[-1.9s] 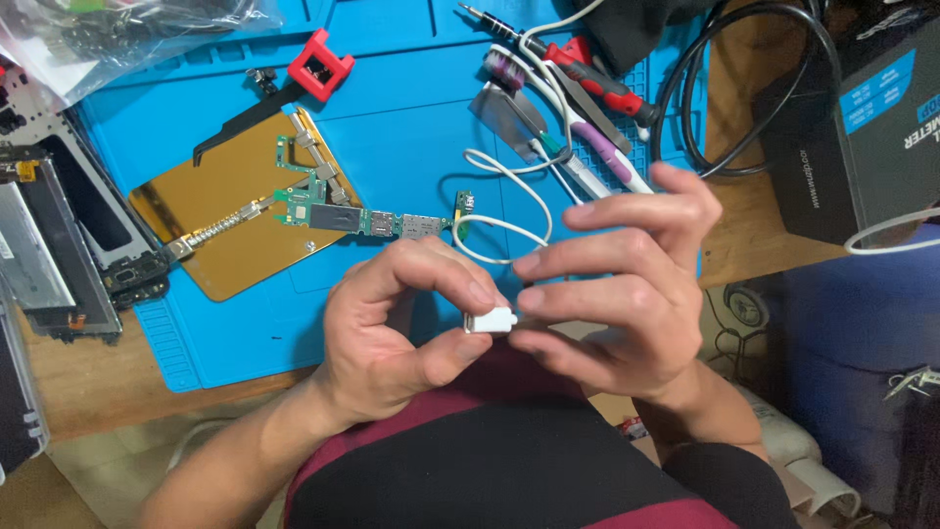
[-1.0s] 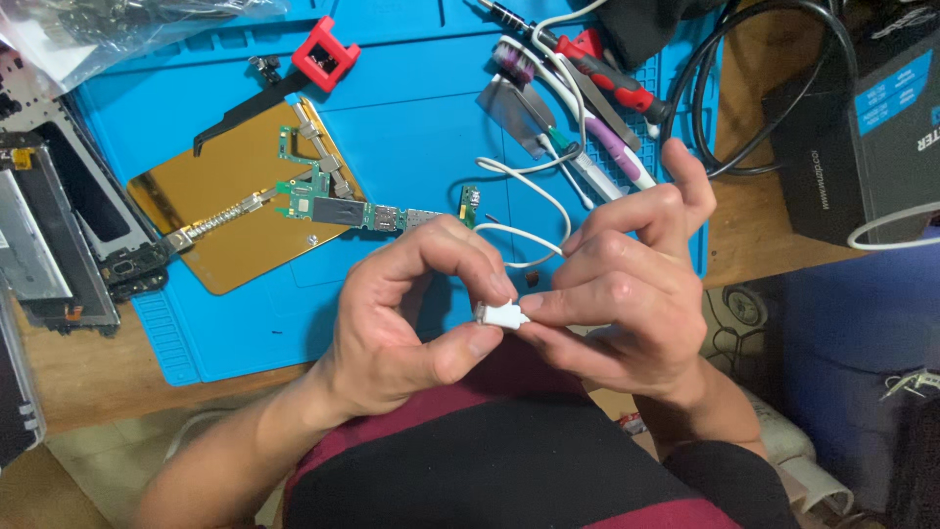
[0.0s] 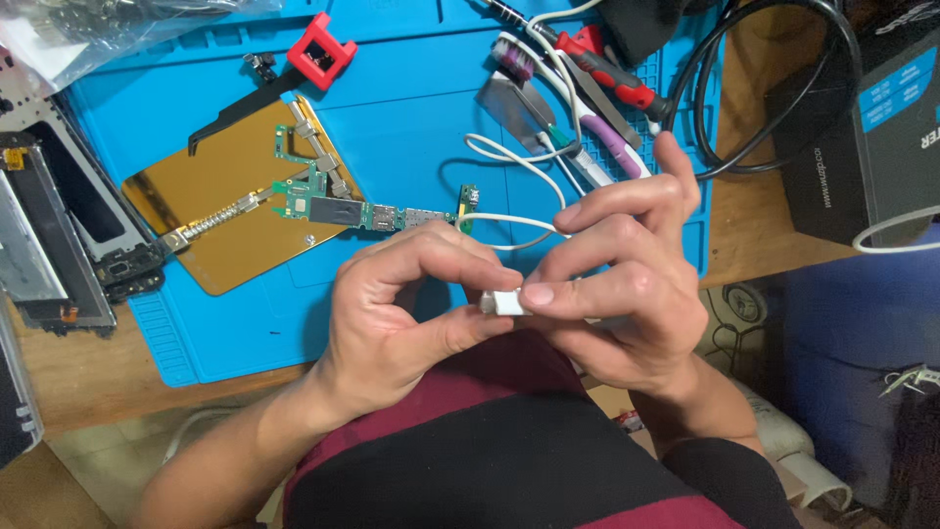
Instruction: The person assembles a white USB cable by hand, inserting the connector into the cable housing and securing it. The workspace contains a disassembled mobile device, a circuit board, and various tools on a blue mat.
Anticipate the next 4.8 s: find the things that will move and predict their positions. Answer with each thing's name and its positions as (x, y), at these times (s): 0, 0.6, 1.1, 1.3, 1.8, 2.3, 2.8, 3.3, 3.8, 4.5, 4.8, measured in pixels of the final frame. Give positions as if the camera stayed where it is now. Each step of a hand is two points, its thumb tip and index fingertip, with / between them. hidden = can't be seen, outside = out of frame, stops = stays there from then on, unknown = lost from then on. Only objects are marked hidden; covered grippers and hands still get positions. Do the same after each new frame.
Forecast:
white USB cable: (529, 222) (529, 233) (531, 236) (533, 234) (548, 238) (544, 215) (544, 223) (546, 240) (542, 246) (542, 234) (542, 234)
white plastic connector housing half: hidden hidden hidden (509, 297) (504, 290) (499, 278) (519, 297) (517, 323) (517, 317) (511, 309) (521, 305)
left hand: (511, 320)/(504, 282) (508, 316)/(480, 276) (508, 325)/(480, 286) (496, 312)/(479, 286) (493, 297)/(460, 278) (484, 288)/(466, 273) (508, 319)/(502, 307) (513, 347)/(498, 329) (520, 342)/(492, 307) (509, 331)/(489, 293) (494, 319)/(492, 291)
right hand: (532, 309)/(539, 298) (529, 305)/(530, 302) (529, 320)/(530, 311) (532, 317)/(540, 308) (654, 264)/(660, 249) (505, 294)/(511, 254) (519, 308)/(519, 289) (528, 329)/(531, 308) (524, 320)/(539, 317) (514, 318)/(523, 297) (517, 304)/(541, 298)

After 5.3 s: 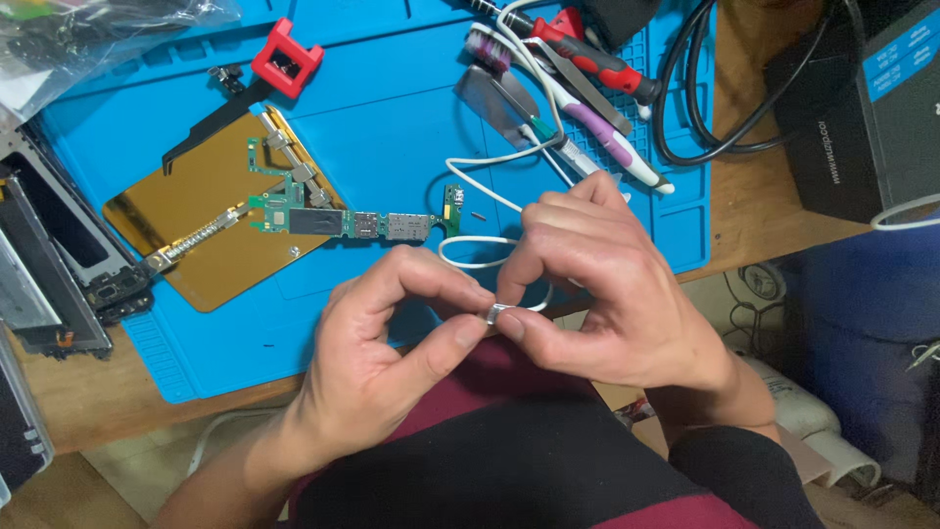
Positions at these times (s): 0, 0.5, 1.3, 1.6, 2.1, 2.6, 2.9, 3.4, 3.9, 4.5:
white USB cable: (505, 241) (513, 248) (520, 250) (514, 231) (519, 235) (524, 239) (518, 240) (512, 258) (505, 251) (490, 222)
white plastic connector housing half: (498, 312) (508, 321) (492, 330) (481, 332) (464, 307) (473, 305) (475, 309) (492, 346) (485, 334) (448, 301)
left hand: (476, 322)/(473, 303) (492, 342)/(478, 301) (481, 333)/(474, 318) (484, 341)/(469, 323) (449, 309)/(439, 310) (454, 305)/(441, 313) (450, 310)/(448, 314) (490, 338)/(487, 335) (464, 348)/(480, 335) (435, 307)/(433, 298)
right hand: (493, 311)/(510, 310) (488, 319)/(519, 322) (491, 341)/(491, 314) (491, 325)/(487, 300) (504, 334)/(518, 285) (503, 315)/(499, 308) (532, 299)/(501, 312) (526, 334)/(506, 328) (522, 368)/(514, 319) (564, 245)/(537, 224)

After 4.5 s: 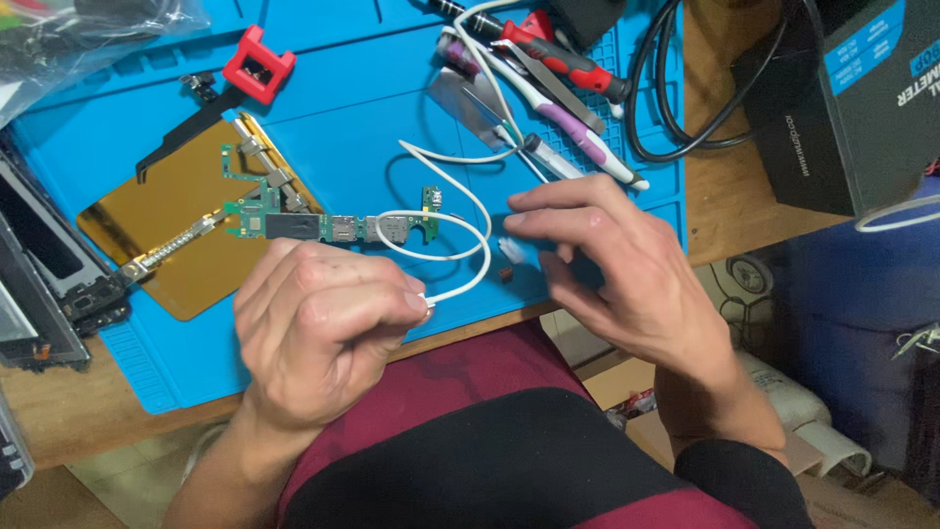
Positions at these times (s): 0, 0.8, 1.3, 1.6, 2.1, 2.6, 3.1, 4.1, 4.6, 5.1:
white USB cable: (464, 223) (472, 226) (482, 234) (484, 233) (484, 233) (482, 240) (484, 246) (466, 268) (456, 277) (468, 271)
white plastic connector housing half: (513, 250) (510, 255) (508, 339) (509, 337) (528, 352) (510, 458) (504, 477) (474, 374) (490, 373) (490, 369)
white plastic connector housing half: (425, 303) (432, 309) (445, 320) (447, 320) (450, 321) (454, 328) (453, 335) (442, 365) (445, 370) (446, 362)
left hand: (411, 308)/(410, 300) (428, 313)/(421, 307) (442, 330)/(431, 315) (436, 327)/(436, 317) (446, 325)/(443, 319) (421, 334)/(446, 327) (440, 351)/(443, 337) (438, 365)/(420, 354) (437, 381)/(428, 355) (466, 369)/(412, 342)
right hand: (542, 245)/(513, 224) (513, 256)/(531, 254) (532, 337)/(519, 320) (527, 361)/(518, 321) (546, 344)/(540, 336) (507, 474)/(499, 472) (512, 475)/(488, 483) (486, 364)/(478, 370) (508, 369)/(499, 377) (503, 366)/(504, 372)

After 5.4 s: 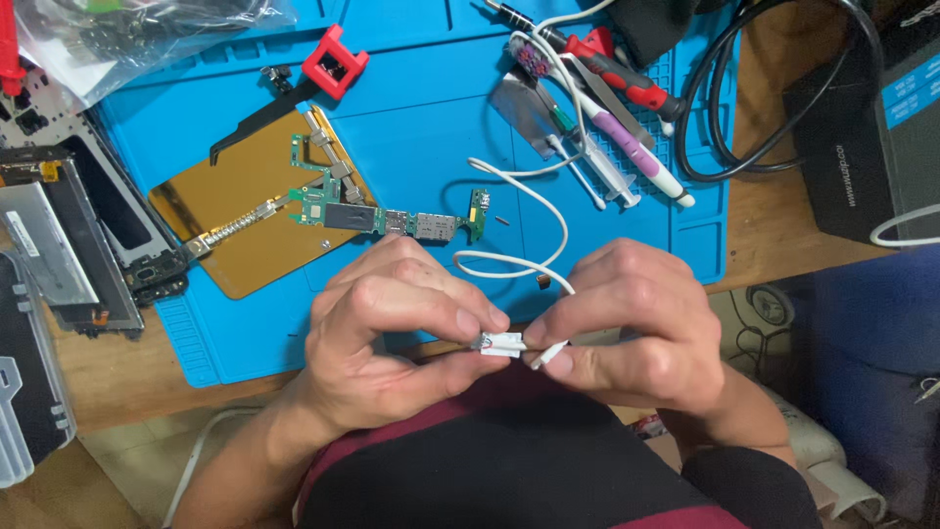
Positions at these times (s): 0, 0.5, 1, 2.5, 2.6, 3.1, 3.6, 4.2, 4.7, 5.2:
white USB cable: (532, 263) (531, 262) (532, 252) (521, 226) (522, 228) (515, 225) (493, 233) (494, 222) (497, 226) (502, 229)
white plastic connector housing half: (549, 354) (553, 344) (546, 347) (524, 291) (544, 287) hidden hidden (558, 275) (563, 272) (565, 276)
white plastic connector housing half: (502, 344) (506, 346) (507, 347) (484, 309) (481, 310) (473, 308) (489, 311) stops
left hand: (509, 361)/(462, 324) (514, 363)/(477, 345) (492, 354)/(489, 356) (479, 308)/(466, 308) (469, 308)/(461, 312) (465, 305)/(445, 315) (491, 323)/(482, 294) (487, 320)/(474, 295) stops
right hand: (538, 356)/(550, 363) (539, 342)/(557, 352) (547, 369)/(551, 353) (507, 319)/(539, 309) (527, 311)/(557, 303) (540, 353)/(543, 268) (503, 311)/(526, 322) (505, 304)/(510, 299) (504, 304)/(536, 290) (498, 308)/(537, 299)

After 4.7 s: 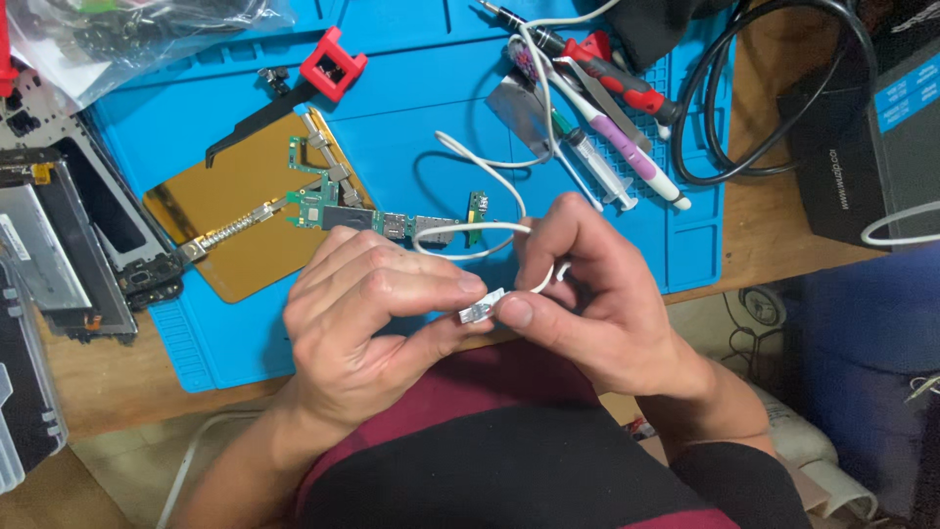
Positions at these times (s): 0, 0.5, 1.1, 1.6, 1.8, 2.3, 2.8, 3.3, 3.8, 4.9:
white USB cable: (496, 225) (502, 228) (493, 238) (486, 243) (484, 244) (480, 270) (479, 273) (504, 261) (501, 269) (524, 280)
white plastic connector housing half: (562, 270) (565, 275) (556, 280) (546, 291) (549, 291) (542, 303) (538, 303) hidden hidden hidden
white plastic connector housing half: (485, 306) (488, 306) (491, 309) (474, 319) (474, 324) (483, 349) (487, 355) (486, 367) (482, 376) (491, 347)
left hand: (489, 315)/(473, 292) (492, 321)/(472, 296) (491, 334)/(479, 294) (495, 335)/(482, 300) (493, 335)/(471, 305) (506, 363)/(478, 324) (507, 374)/(476, 346) (505, 381)/(469, 358) (505, 398)/(466, 371) (509, 367)/(475, 325)
right hand: (503, 302)/(535, 289) (498, 306)/(536, 298) (499, 313)/(513, 304) (498, 315)/(510, 319) (504, 312)/(517, 318) (498, 328)/(532, 334) (499, 332)/(514, 339) (496, 364)/(488, 345) (504, 372)/(490, 350) (522, 323)/(520, 345)

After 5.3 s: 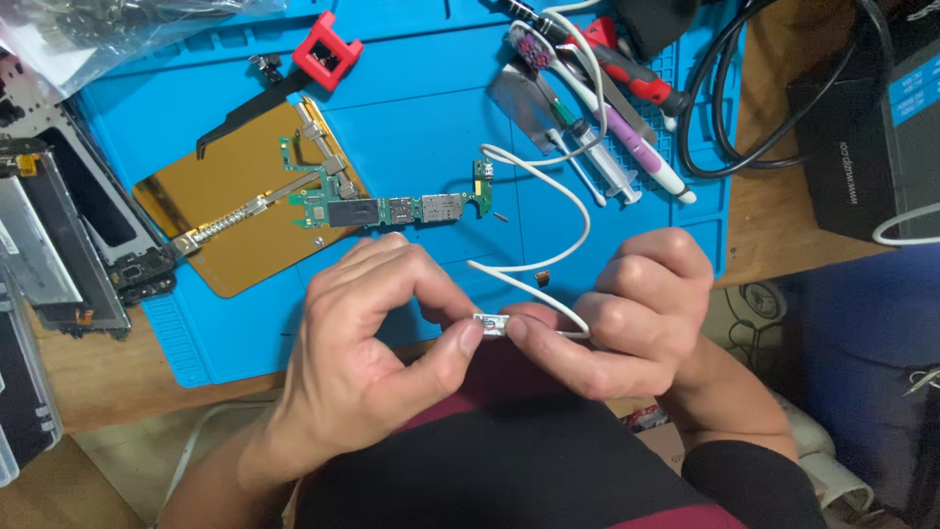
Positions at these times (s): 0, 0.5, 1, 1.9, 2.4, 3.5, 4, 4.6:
white USB cable: (535, 267) (526, 238) (530, 234) (541, 223) (523, 223) (528, 246) stops
white plastic connector housing half: hidden hidden (533, 298) (547, 316) (495, 301) (491, 324) stops
white plastic connector housing half: (493, 325) (472, 284) (476, 288) (482, 281) hidden (489, 311) (484, 310) (483, 322)
left hand: (477, 322)/(458, 327) (457, 284)/(436, 297) (462, 288)/(440, 299) (468, 283)/(451, 297) (477, 303)/(465, 309) (482, 322)/(476, 317) (484, 322)/(475, 314) (496, 323)/(476, 319)
right hand: (522, 304)/(515, 326) (599, 328)/(620, 374) (529, 325)/(510, 308) (541, 321)/(573, 317) (492, 311)/(517, 288) (504, 321)/(506, 314) (503, 313)/(504, 310) (508, 324)/(491, 308)

